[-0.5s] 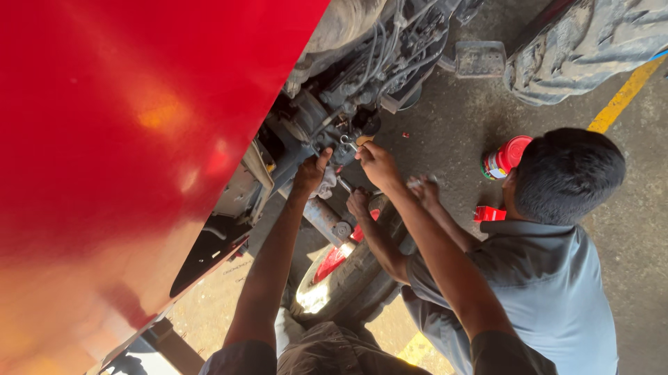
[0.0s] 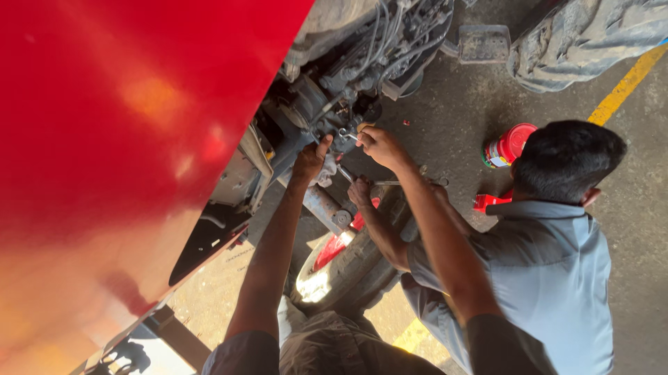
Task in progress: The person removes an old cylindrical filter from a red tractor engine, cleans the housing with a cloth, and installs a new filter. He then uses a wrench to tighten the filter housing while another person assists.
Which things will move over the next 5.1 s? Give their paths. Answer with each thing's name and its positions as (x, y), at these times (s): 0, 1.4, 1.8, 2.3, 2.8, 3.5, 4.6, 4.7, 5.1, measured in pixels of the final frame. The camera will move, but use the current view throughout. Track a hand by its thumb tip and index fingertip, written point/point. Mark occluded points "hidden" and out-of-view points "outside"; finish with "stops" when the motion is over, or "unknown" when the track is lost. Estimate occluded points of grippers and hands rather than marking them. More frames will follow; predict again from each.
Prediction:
silver double-ended ring wrench: (374, 144) (376, 168) (392, 144) (387, 126) (384, 154) (390, 130) (390, 141) stops
right hand: (360, 140)/(360, 147) (361, 148)/(362, 147) (364, 136)/(367, 141) (371, 146)/(371, 132) (375, 163)/(381, 131) (369, 131)/(373, 134) (377, 152)/(384, 126) stops

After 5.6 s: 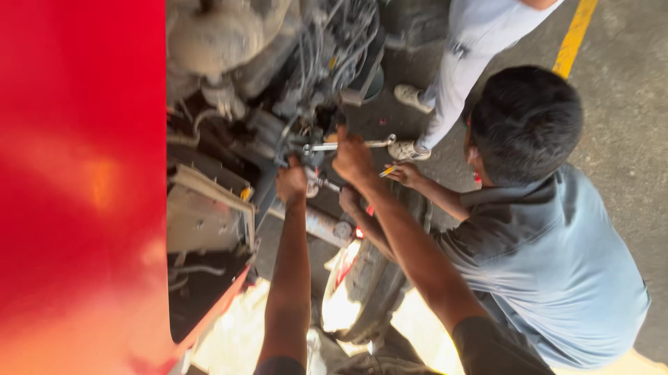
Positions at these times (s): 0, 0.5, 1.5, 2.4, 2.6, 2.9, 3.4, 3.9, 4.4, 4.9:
silver double-ended ring wrench: (350, 145) (347, 161) (338, 129) (348, 139) (348, 135) (346, 140) (346, 146) (349, 148) (348, 142) (337, 125)
left hand: (291, 159)/(286, 170) (292, 161)/(287, 178) (298, 172)/(289, 170) (306, 155)/(280, 168) (308, 149)/(271, 168) (293, 163)/(286, 165) (295, 165)/(287, 166) (292, 163)/(286, 166) (294, 165)/(289, 168) (298, 176)/(292, 162)
right hand: (343, 159)/(342, 134) (328, 158)/(334, 151) (321, 138)/(328, 136) (340, 145)/(341, 138) (366, 136)/(362, 128) (360, 144)/(357, 132) (358, 151)/(353, 132) (359, 158)/(360, 144) (358, 135)/(349, 138) (341, 117)/(335, 122)

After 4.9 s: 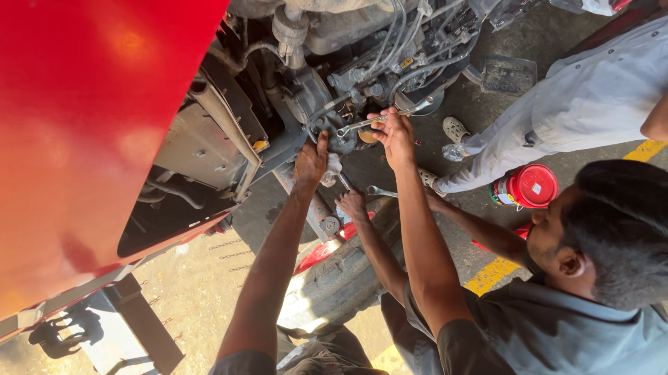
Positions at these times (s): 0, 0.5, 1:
left hand: (321, 145)/(322, 130) (323, 131)/(315, 137) (324, 133)/(310, 131)
right hand: (393, 111)/(385, 113) (395, 133)/(400, 118) (392, 142)/(399, 126)

